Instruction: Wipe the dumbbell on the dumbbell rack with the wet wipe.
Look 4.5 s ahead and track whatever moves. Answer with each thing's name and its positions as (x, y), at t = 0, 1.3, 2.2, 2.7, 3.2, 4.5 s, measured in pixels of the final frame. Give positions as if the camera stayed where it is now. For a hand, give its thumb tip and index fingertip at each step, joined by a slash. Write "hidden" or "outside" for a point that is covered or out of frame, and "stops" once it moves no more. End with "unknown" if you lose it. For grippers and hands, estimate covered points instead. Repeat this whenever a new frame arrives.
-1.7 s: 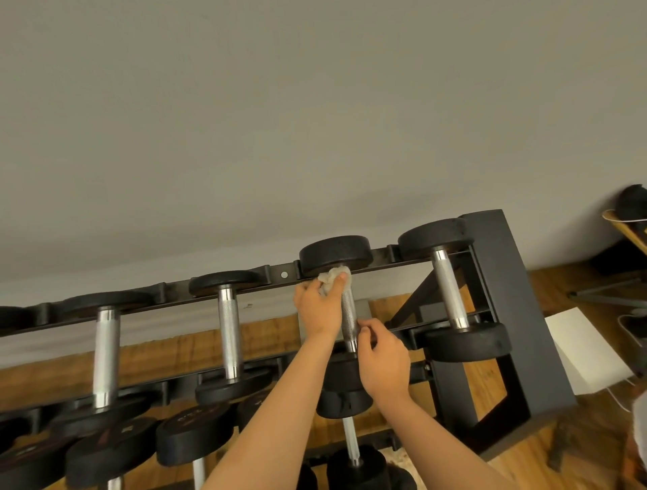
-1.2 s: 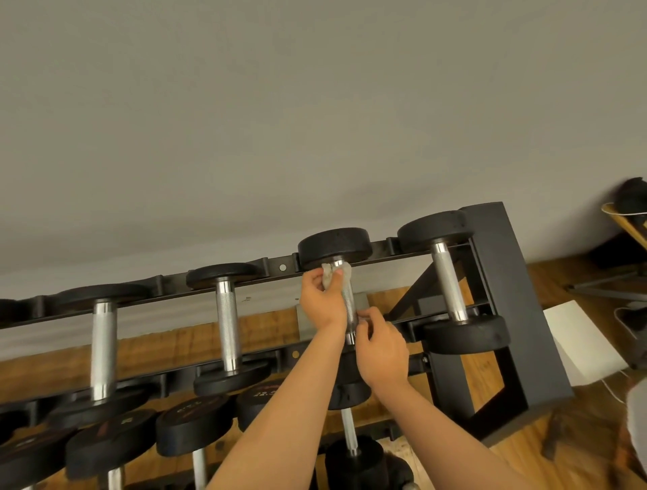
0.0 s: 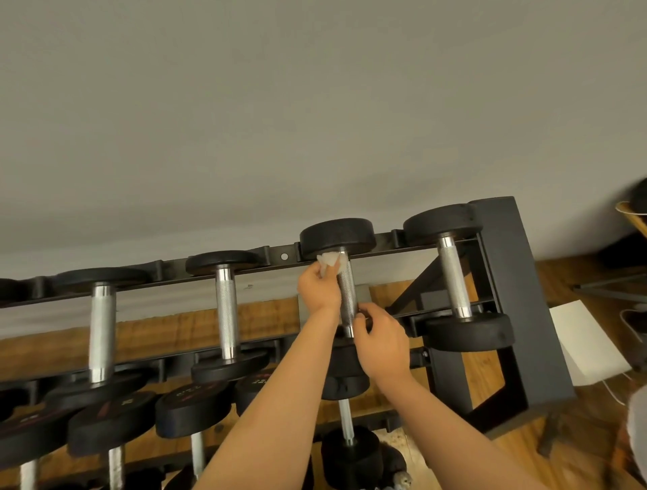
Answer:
white wet wipe: (329, 262) (329, 265) (344, 270) (344, 261) (343, 261) (334, 280)
left hand: (334, 259)/(338, 267) (343, 254)/(334, 259) (340, 265)/(330, 263) (342, 255)/(336, 260) (343, 256)/(340, 262) (347, 282)/(336, 285)

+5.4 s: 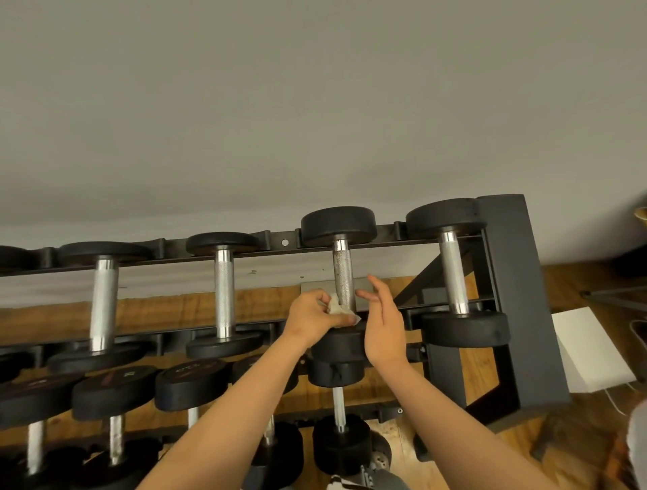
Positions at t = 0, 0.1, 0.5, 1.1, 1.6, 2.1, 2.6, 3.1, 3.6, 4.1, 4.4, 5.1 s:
white wet wipe: (337, 306) (334, 306) (330, 307) (335, 300) (327, 255) (327, 250) (341, 296) (379, 305) (367, 314) (355, 318) (359, 315) (352, 299)
left hand: (356, 320)/(336, 312) (353, 320)/(334, 314) (345, 316)/(333, 314) (346, 295)/(335, 301) (338, 251)/(336, 259) (338, 241)/(335, 249) (342, 291)/(344, 288) (345, 296)/(346, 294) (332, 308)/(338, 307) stops
right hand: (374, 296)/(367, 275) (374, 296)/(366, 275) (370, 295)/(367, 274) (369, 292)/(365, 274) (369, 292)/(367, 274) (367, 293)/(362, 276) (361, 293)/(353, 287) (376, 301)/(379, 296) (366, 299)/(356, 302) (346, 319)/(355, 313) (348, 320)/(359, 308) (345, 309)/(346, 304)

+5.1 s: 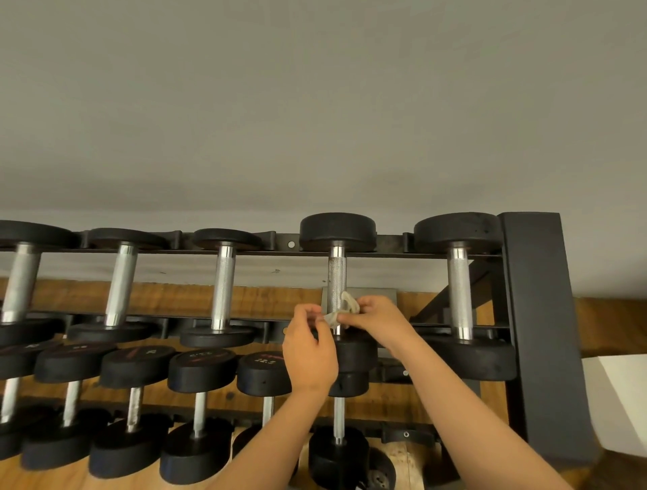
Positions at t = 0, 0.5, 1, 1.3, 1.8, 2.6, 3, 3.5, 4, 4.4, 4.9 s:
white wet wipe: (344, 308) (349, 307) (335, 318) (341, 313) (334, 307) (340, 281) (341, 264) (343, 267) (350, 322) (354, 331) (351, 345)
left hand: (318, 316)/(323, 310) (318, 318)/(324, 314) (319, 317)/(328, 317) (319, 317)/(330, 316) (317, 317)/(312, 303) (316, 317)/(314, 303) (316, 318)/(314, 304) (317, 316)/(316, 304) (316, 317)/(316, 306) (317, 316)/(315, 307) (315, 315)/(317, 313)
right hand: (334, 317)/(338, 312) (350, 302)/(352, 303) (340, 309)/(332, 310) (331, 319)/(340, 303) (334, 303)/(344, 294) (340, 269)/(348, 264) (340, 250)/(347, 249) (341, 253)/(345, 253) (337, 311)/(342, 311) (346, 328)/(348, 320) (341, 380)/(350, 342)

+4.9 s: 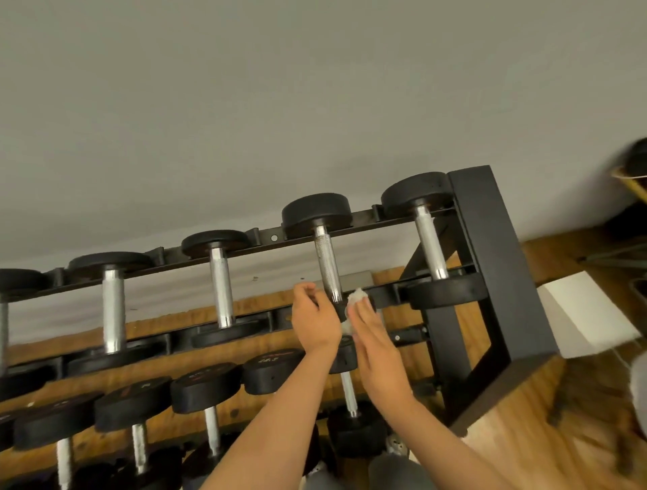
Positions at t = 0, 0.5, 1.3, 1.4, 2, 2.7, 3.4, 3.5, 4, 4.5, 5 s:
white wet wipe: (355, 301) (359, 293) (372, 301) (371, 300) (344, 294) (339, 313) (325, 302) (330, 306) (316, 305) (308, 323) (306, 323)
left hand: (315, 288)/(317, 287) (318, 288)/(320, 288) (318, 289)/(320, 288) (317, 288)/(320, 288) (311, 311)/(306, 293) (352, 326)/(346, 299) (332, 311)/(332, 290) (333, 312)/(324, 284) (332, 332)/(323, 298) (308, 335)/(299, 301) (307, 331)/(303, 313)
right hand: (354, 332)/(353, 299) (362, 311)/(366, 283) (373, 318)/(366, 302) (373, 315)/(363, 304) (350, 320)/(346, 287) (340, 320)/(340, 312) (352, 276)/(339, 279) (353, 275)/(340, 280) (357, 275)/(345, 280) stops

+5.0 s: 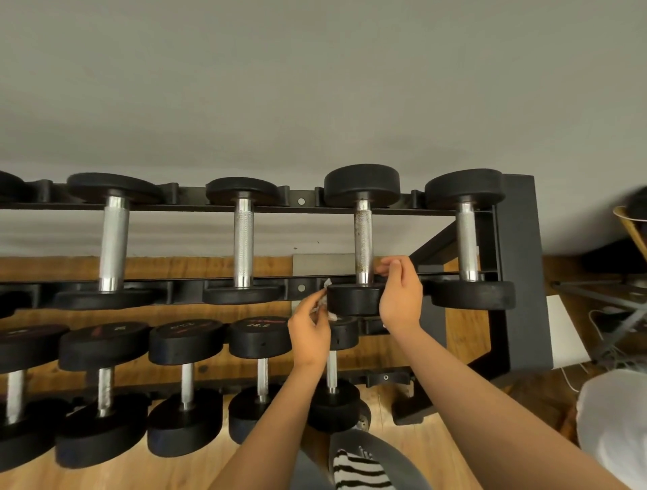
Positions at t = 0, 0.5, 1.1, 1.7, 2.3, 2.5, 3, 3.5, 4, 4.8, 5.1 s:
white wet wipe: (327, 299) (333, 304) (417, 287) (478, 288) (483, 283) (483, 289) (471, 290) (460, 282) (442, 279) (435, 279) (444, 284)
left hand: (326, 307)/(324, 288) (337, 310)/(339, 288) (420, 301)/(427, 283) (478, 307)/(490, 286) (479, 291)/(492, 276) (482, 304)/(499, 291) (467, 302)/(482, 293) (458, 299)/(461, 278) (457, 308)/(446, 283) (469, 325)/(443, 280) (466, 324)/(446, 285)
right hand: (395, 263)/(380, 266) (396, 263)/(380, 264) (432, 265)/(419, 262) (499, 245)/(483, 252) (500, 245)/(488, 260) (499, 246)/(484, 259) (499, 247)/(485, 258) (495, 247)/(479, 261) stops

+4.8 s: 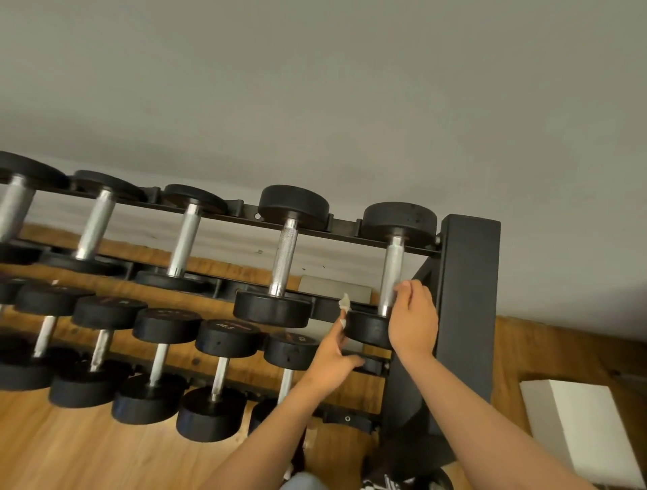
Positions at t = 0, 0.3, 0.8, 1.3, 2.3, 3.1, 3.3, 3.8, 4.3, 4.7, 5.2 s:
white wet wipe: (345, 306) (346, 311) (380, 328) (393, 340) (421, 334) (421, 301) (421, 259) (407, 249) (400, 244) (403, 251) (404, 254)
left hand: (367, 361)/(354, 309) (360, 358)/(347, 312) (383, 336)/(381, 313) (370, 327)/(384, 319) (379, 303)/(380, 300) (368, 290)/(373, 290) (367, 290)/(367, 289) (367, 294)/(377, 294) stops
right hand: (406, 282)/(394, 291) (407, 283)/(395, 292) (406, 290)/(394, 289) (398, 343)/(391, 332) (415, 355)/(417, 326) (419, 314)/(422, 297) (420, 262)/(417, 257) (407, 248)/(403, 242) (396, 239)/(401, 242) (396, 243)/(399, 245) (399, 245)/(401, 247)

